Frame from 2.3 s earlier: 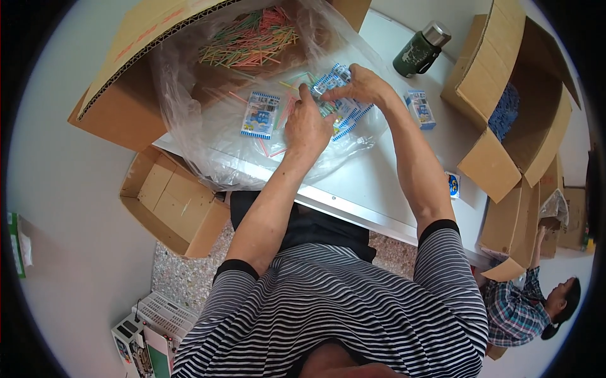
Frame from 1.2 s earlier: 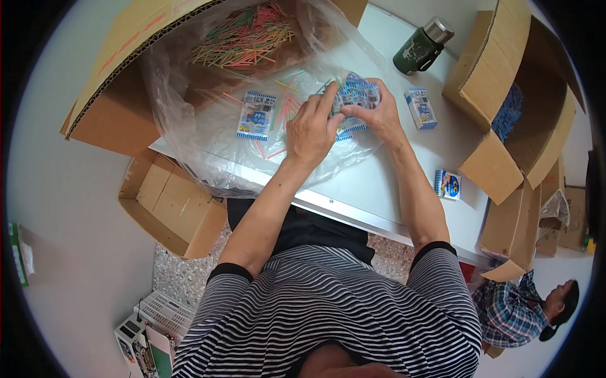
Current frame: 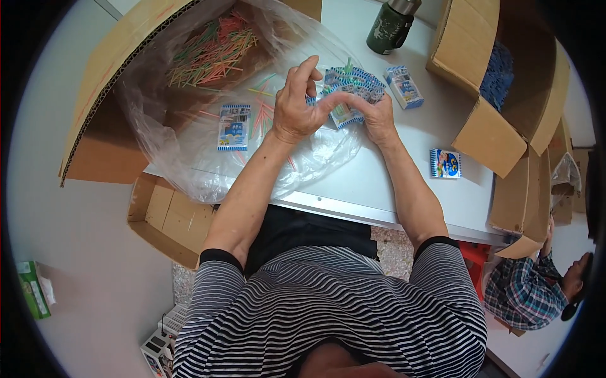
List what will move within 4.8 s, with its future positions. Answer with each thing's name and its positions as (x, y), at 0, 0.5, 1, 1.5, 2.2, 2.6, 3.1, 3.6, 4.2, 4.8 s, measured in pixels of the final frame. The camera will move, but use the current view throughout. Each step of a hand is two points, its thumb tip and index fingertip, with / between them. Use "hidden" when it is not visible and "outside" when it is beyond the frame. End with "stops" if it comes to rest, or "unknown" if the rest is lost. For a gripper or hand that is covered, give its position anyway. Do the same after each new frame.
bunch of blue striped packets: (350, 93) (353, 99) (337, 102) (338, 100) (351, 97) (336, 107) (332, 109) (342, 101) (341, 105) (344, 107)
left hand: (348, 100)/(316, 57) (347, 78)/(322, 47) (303, 95)/(281, 67) (328, 127)/(323, 88) (340, 121)/(306, 59) (335, 133)/(296, 82) (305, 123)/(302, 110) (323, 108)/(320, 98) (321, 130)/(311, 96) (334, 130)/(326, 94)
right hand: (346, 97)/(346, 85) (331, 123)/(342, 89) (329, 117)/(335, 89) (335, 126)/(340, 83) (347, 117)/(356, 80) (337, 131)/(339, 93) (335, 128)/(338, 97) (335, 124)/(339, 95) (341, 125)/(344, 95) (342, 130)/(342, 91)

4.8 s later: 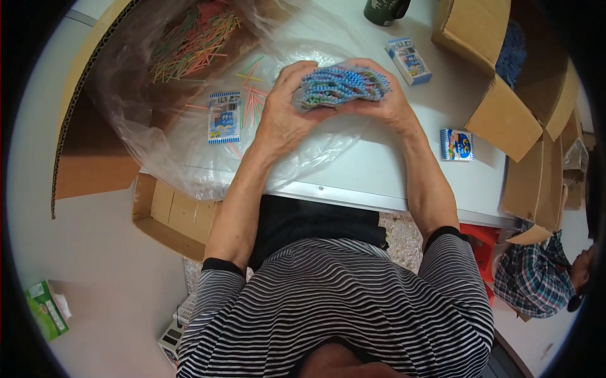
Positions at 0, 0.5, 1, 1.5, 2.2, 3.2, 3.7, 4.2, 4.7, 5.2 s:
bunch of blue striped packets: (341, 87) (339, 84) (333, 90) (350, 92) (504, 117) (501, 9) (493, 7) hidden hidden hidden
blue and white candy packet: (224, 117) (224, 117) (224, 117) (224, 117) (224, 117) (224, 117) (224, 117) (224, 117) (215, 111) (206, 122)
left hand: (333, 113)/(320, 74) (334, 118)/(314, 67) (332, 116)/(314, 80) (361, 121)/(340, 66) (482, 132)/(507, 37) (493, 106)/(496, 82) (492, 108)/(496, 84) (384, 132)/(381, 120) (236, 118)/(229, 117) (232, 120)/(215, 120)
right hand: (341, 113)/(338, 69) (337, 119)/(332, 72) (324, 121)/(324, 76) (343, 131)/(357, 49) (491, 140)/(506, 88) (500, 15)/outside (499, 19)/outside unknown

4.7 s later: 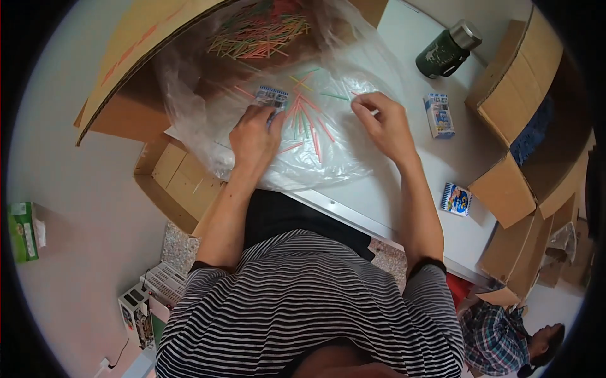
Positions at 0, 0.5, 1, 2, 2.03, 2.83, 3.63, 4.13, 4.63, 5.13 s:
blue and white candy packet: (269, 104) (258, 111) (231, 110) (231, 110) (231, 110) (221, 108) (233, 99) (232, 131) stops
large clear plastic bag of candy sticks: (279, 90) (277, 94) (281, 94) (275, 97) (276, 97) (268, 96) (284, 110) (282, 100) stops
left hand: (280, 116)/(273, 111) (274, 115)/(257, 108) (263, 127)/(241, 111) (250, 101)/(243, 98) (261, 106)/(255, 105) (265, 110)/(256, 105) (255, 106)/(244, 97) (322, 69)/(317, 45) (314, 65)/(307, 43) (310, 61)/(307, 46)
right hand: (359, 107)/(359, 105) (319, 112)/(329, 105) (388, 97)/(408, 87) (320, 119)/(327, 118) (321, 119)/(329, 119) (305, 39)/(305, 34) (286, 32)/(288, 15) (297, 40)/(295, 22) (300, 40)/(294, 24) (312, 43)/(304, 28)

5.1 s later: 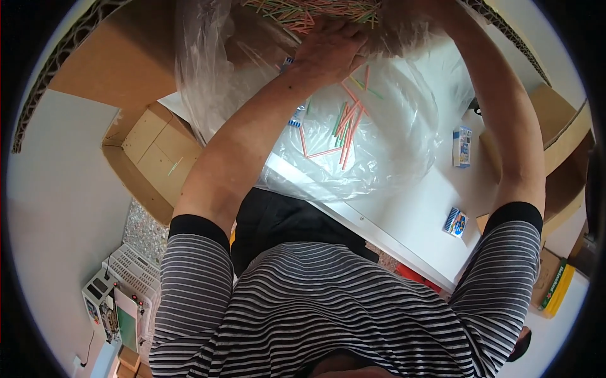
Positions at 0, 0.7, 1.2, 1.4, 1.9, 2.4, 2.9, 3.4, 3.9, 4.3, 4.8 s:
bunch of pink candy sticks: hidden hidden hidden hidden hidden hidden hidden (383, 59) (379, 106) (403, 98) (396, 118)
large clear plastic bag of candy sticks: (322, 90) (336, 91) (323, 88) stops
left hand: (362, 56)/(363, 37) (356, 71)/(354, 67) (353, 73)/(350, 68) (350, 75)/(347, 70) (348, 75)/(346, 69) (347, 74)/(342, 70) (349, 75)/(349, 65) (351, 69)/(351, 72) (384, 83)/(375, 85) (363, 60)/(352, 52) (280, 105)/(252, 98)
right hand: (351, 32)/(347, 14) (369, 33)/(361, 15) (368, 27)/(357, 11) (362, 23)/(349, 8) (366, 16)/(350, 3) (382, 4)/outside outside (390, 41)/(372, 39) (380, 92)/(361, 93) (398, 97)/(386, 97) (391, 117)/(384, 116)

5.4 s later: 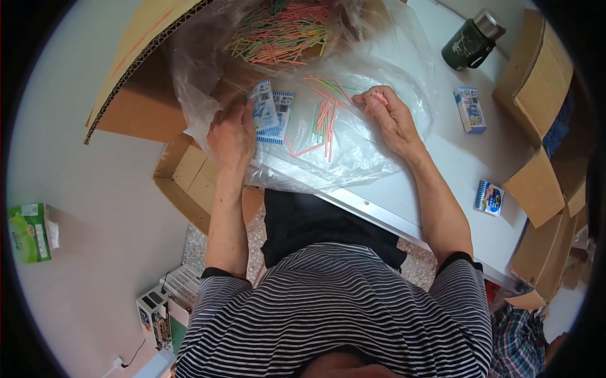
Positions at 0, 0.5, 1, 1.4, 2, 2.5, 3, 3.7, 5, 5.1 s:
blue and white candy packet: (264, 106) (319, 124) (342, 120) (340, 128) (360, 150) (354, 145) (354, 141) (355, 132) (451, 160) (451, 158)
bunch of pink candy sticks: (379, 100) (397, 92) (389, 94) (390, 94) (391, 99) (378, 106) (374, 107) (362, 104) hidden hidden
left hand: (252, 106)/(247, 104) (309, 110)/(309, 112) (338, 109)/(341, 119) (340, 118)/(343, 124) (364, 143)/(360, 150) (357, 138)/(356, 144) (356, 133)/(357, 133) (356, 125)/(360, 122) (278, 118)/(260, 115) (279, 118)/(264, 116)
right hand: (370, 100)/(365, 100) (404, 78)/(389, 78) (401, 78)/(383, 76) (401, 78)/(384, 76) (407, 83)/(384, 83) (387, 93)/(368, 92) (371, 100)/(358, 100) (373, 84)/(351, 85) (462, 150)/(464, 157) (462, 144)/(468, 147)

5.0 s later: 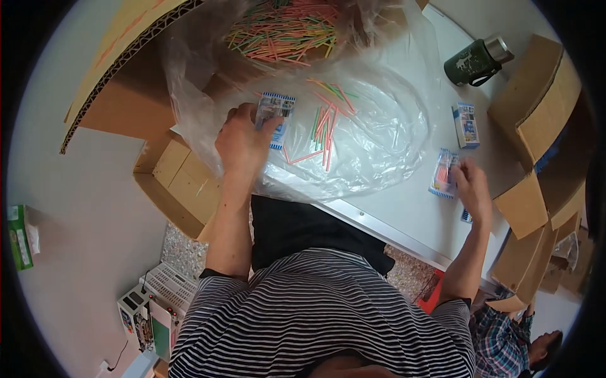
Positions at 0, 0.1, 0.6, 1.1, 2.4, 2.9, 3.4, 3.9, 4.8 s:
blue and white candy packet: (275, 119) (277, 119) (273, 113) (262, 110) (298, 112) (335, 138) (332, 137) (332, 132) (345, 148)
bunch of pink candy sticks: hidden hidden hidden hidden (351, 89) (367, 76) (350, 90) (333, 108) hidden
left hand: (274, 119)/(255, 113) (274, 119)/(259, 115) (268, 110)/(261, 109) (258, 109)/(252, 109) (295, 96)/(302, 97) (331, 128)/(330, 137) (333, 127)/(335, 127) (330, 120)/(332, 119) (351, 136)/(350, 134)
right hand: (456, 164)/(457, 170) (457, 158)/(461, 161) (321, 1)/outside outside (350, 82)/(334, 84) (376, 70)/(351, 67) (349, 94)/(329, 93) (346, 73)/(318, 86) (366, 124)/(359, 120)

